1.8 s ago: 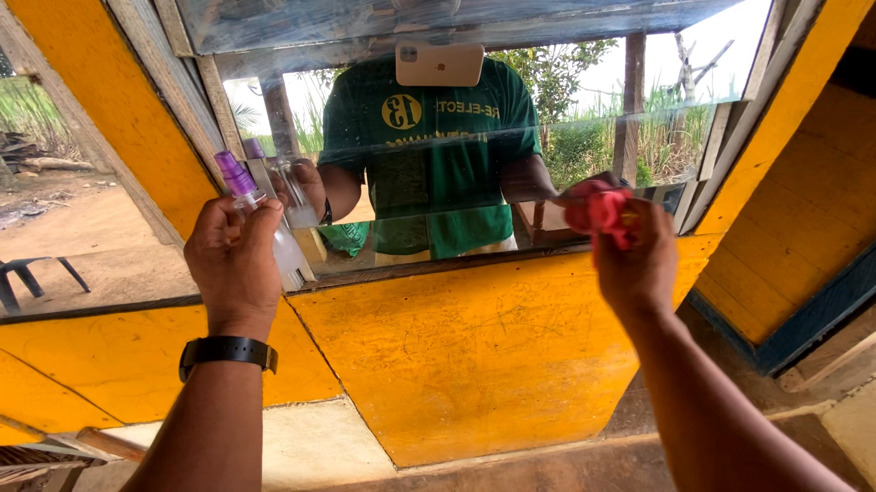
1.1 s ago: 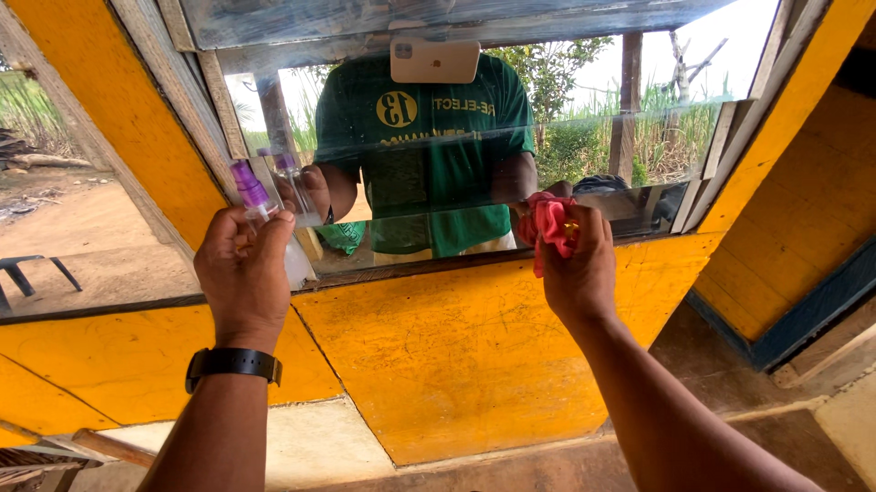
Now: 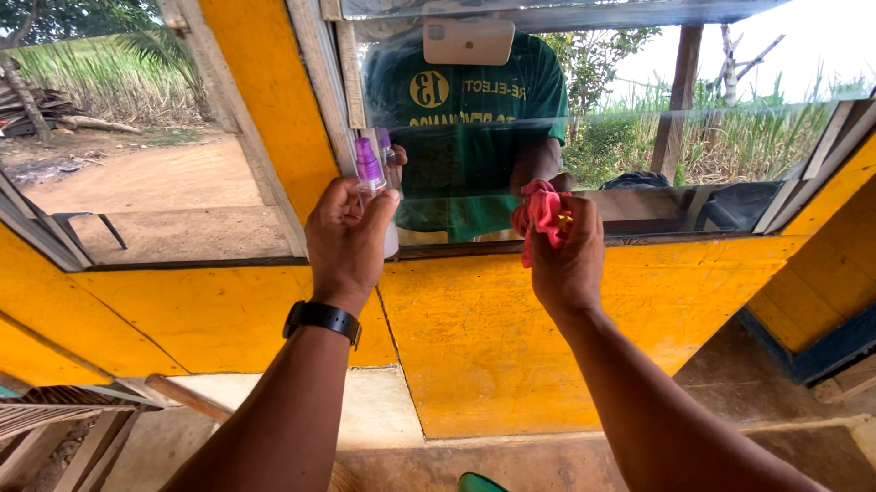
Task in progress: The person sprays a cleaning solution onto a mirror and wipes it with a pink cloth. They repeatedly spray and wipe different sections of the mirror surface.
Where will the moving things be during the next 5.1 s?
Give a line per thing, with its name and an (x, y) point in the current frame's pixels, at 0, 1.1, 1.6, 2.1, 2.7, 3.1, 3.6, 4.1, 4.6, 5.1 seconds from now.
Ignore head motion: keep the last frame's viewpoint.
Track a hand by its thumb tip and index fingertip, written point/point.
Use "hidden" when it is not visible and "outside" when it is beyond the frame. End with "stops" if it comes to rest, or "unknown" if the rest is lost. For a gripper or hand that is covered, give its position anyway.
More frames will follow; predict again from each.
clear spray bottle with purple top: (375, 197) (373, 180) (360, 145) (355, 146) (344, 147) (345, 143) (356, 153) stops
pink cloth: (543, 215) (586, 209) (653, 209) (656, 208) (529, 216) (616, 213) (653, 208) (587, 219) (734, 207) (753, 209)
left hand: (392, 194)/(380, 190) (388, 175)/(377, 175) (375, 137)/(365, 138) (369, 137)/(360, 140) (360, 144)/(353, 143) (363, 139)/(353, 141) (372, 143)/(362, 145) stops
right hand: (535, 220)/(557, 203) (575, 221)/(595, 201) (641, 215)/(664, 203) (643, 214)/(673, 200) (520, 221)/(540, 205) (608, 219)/(634, 203) (643, 212)/(671, 203) (579, 226)/(601, 207) (724, 214)/(756, 203) (740, 212)/(775, 204)

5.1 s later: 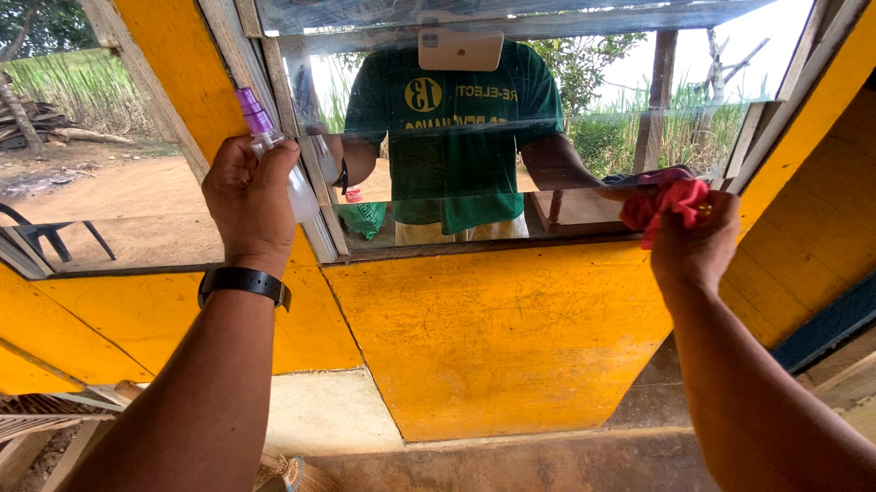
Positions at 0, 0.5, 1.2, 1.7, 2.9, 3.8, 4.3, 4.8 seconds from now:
clear spray bottle with purple top: (276, 154) (271, 154) (274, 162) (277, 162) (276, 170) (276, 173) (268, 173) (266, 173)
pink cloth: (680, 205) (545, 210) (670, 208) (604, 216) (459, 229) (593, 198) (650, 159) (486, 147)
left hand: (288, 146)/(283, 147) (285, 145)/(277, 147) (287, 153)/(280, 157) (291, 155)/(283, 158) (289, 163)/(283, 164) (288, 165)/(281, 170) (283, 166)/(275, 167) (279, 166)/(271, 169)
right hand: (668, 208)/(700, 201) (540, 218)/(560, 202) (664, 215)/(688, 206) (591, 218)/(617, 214) (452, 241)/(462, 206) (580, 200)/(602, 197) (635, 156)/(663, 152) (475, 151)/(487, 132)

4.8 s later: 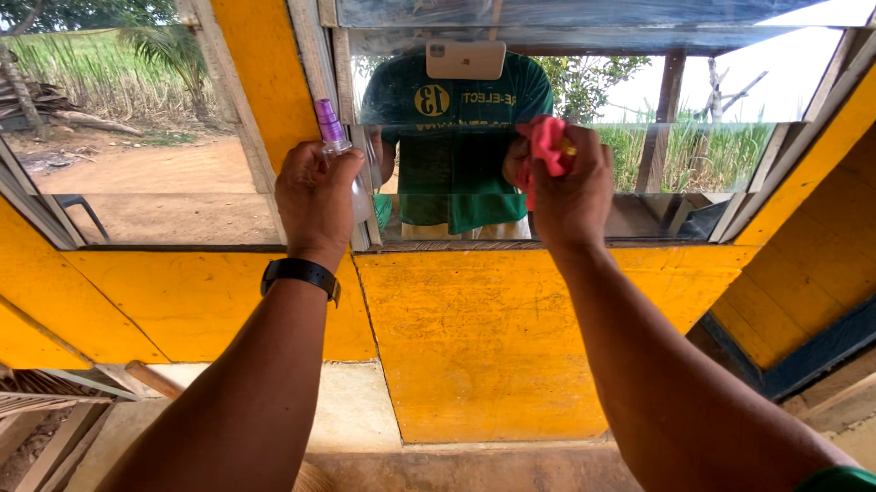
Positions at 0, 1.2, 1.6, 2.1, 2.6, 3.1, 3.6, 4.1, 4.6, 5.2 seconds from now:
pink cloth: (549, 148) (535, 146) (509, 157) (737, 153) (610, 154) (433, 149) (488, 152) (699, 149) (534, 145) (408, 180)
right hand: (538, 151)/(551, 133) (520, 153)/(544, 131) (498, 172)/(518, 150) (728, 156)/(754, 145) (600, 166)/(621, 137) (431, 164)/(438, 138) (476, 167)/(491, 139) (690, 162)/(711, 147) (516, 152)/(526, 134) (414, 201)/(411, 164)

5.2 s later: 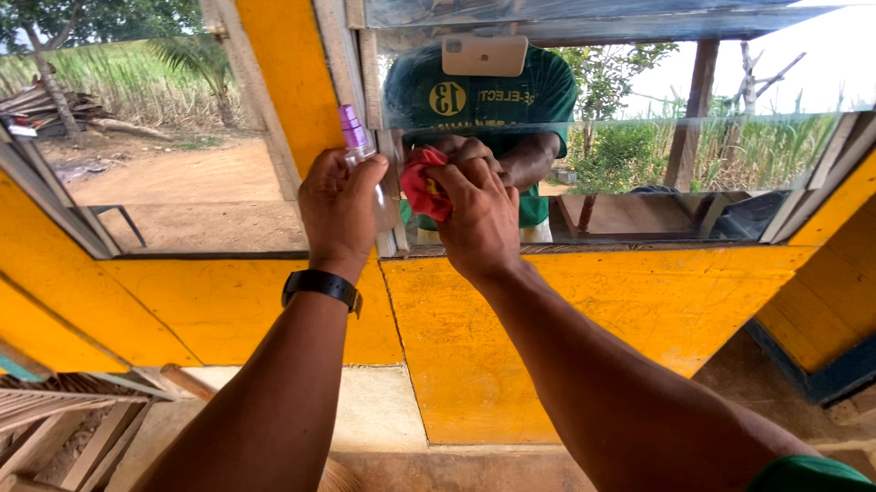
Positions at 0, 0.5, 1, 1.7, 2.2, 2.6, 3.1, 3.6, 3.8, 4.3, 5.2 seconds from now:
clear spray bottle with purple top: (365, 165) (366, 166) (366, 166) (364, 165) (365, 164) (375, 162) (375, 162) (369, 167) (373, 169) (403, 177) (413, 184)
pink cloth: (427, 186) (639, 189) (763, 172) (527, 150) (721, 146) (528, 167) (473, 187) (717, 179) (801, 166) (673, 153) (749, 175)
left hand: (378, 159)/(371, 163) (377, 156)/(371, 161) (377, 157)/(372, 158) (376, 156)/(371, 158) (376, 155)/(371, 159) (386, 155)/(380, 154) (387, 157)/(382, 158) (379, 159)/(374, 161) (383, 160)/(377, 163) (415, 164)/(408, 167) (426, 173)/(417, 177)
right hand: (434, 208)/(431, 169) (631, 205)/(652, 182) (749, 188)/(780, 170) (510, 159)/(531, 129) (702, 150)/(724, 133) (516, 179)/(540, 150) (467, 199)/(477, 167) (711, 190)/(733, 171) (788, 178)/(819, 162) (666, 166)/(687, 136) (740, 185)/(763, 165)

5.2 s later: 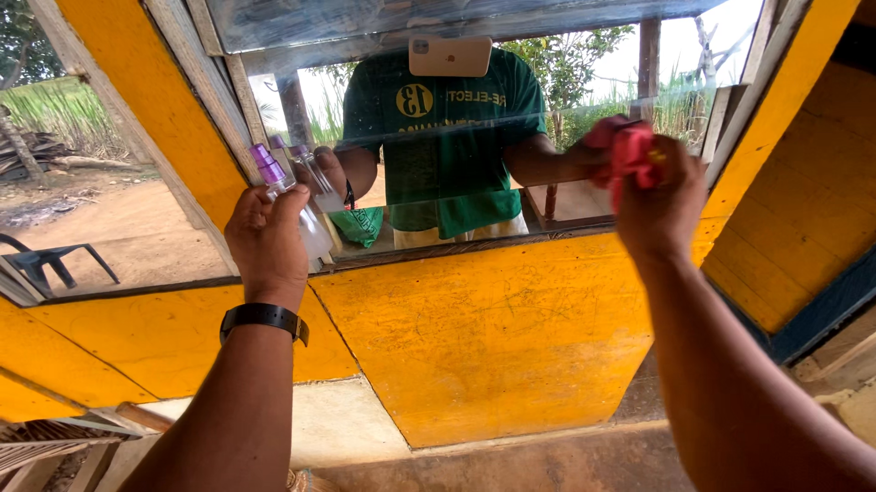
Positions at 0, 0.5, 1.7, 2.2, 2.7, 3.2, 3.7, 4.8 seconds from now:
clear spray bottle with purple top: (289, 201) (330, 201) (355, 221) (347, 231) (348, 228) (341, 226) (300, 236) (273, 234)
pink cloth: (634, 159) (620, 164) (576, 205) (693, 196) (675, 196) (670, 195) (522, 224) (379, 244)
left hand: (298, 189)/(294, 193) (341, 193)/(335, 194) (369, 216)/(359, 212) (361, 226)/(352, 225) (364, 221)/(353, 220) (355, 220)/(344, 218) (315, 229)/(307, 228) (286, 228)/(281, 223)
right hand: (627, 170)/(644, 148) (612, 180)/(630, 156) (571, 215)/(585, 192) (686, 203)/(712, 188) (669, 199)/(687, 192) (660, 205)/(688, 192) (516, 230)/(533, 208) (380, 260)/(384, 226)

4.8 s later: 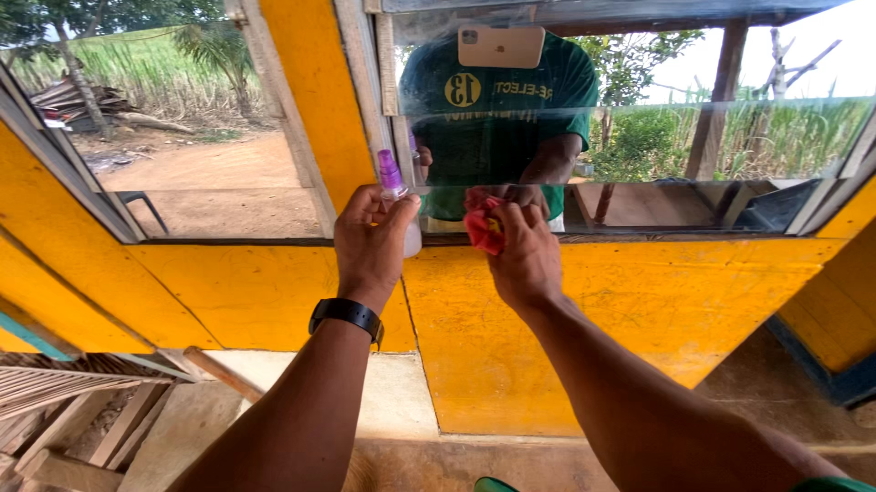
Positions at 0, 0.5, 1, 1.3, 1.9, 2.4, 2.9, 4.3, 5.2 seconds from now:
clear spray bottle with purple top: (398, 202) (382, 201) (367, 196) (370, 199) (386, 198) (399, 196) (406, 184) (396, 139) (377, 110)
pink cloth: (486, 225) (551, 222) (469, 222) (431, 229) (638, 209) (775, 199) (625, 201) (732, 143) outside
left hand: (414, 198)/(405, 193) (399, 197)/(388, 195) (382, 192)/(376, 195) (386, 194)/(377, 195) (403, 192)/(392, 192) (416, 191)/(404, 188) (423, 179)/(412, 177) (415, 132)/(407, 134) (397, 104)/(385, 111)
right hand: (484, 242)/(495, 208) (539, 235)/(569, 202) (468, 239)/(483, 204) (434, 247)/(434, 212) (634, 222)/(655, 193) (762, 201)/(792, 195) (620, 208)/(633, 193) (733, 123)/(739, 105) outside

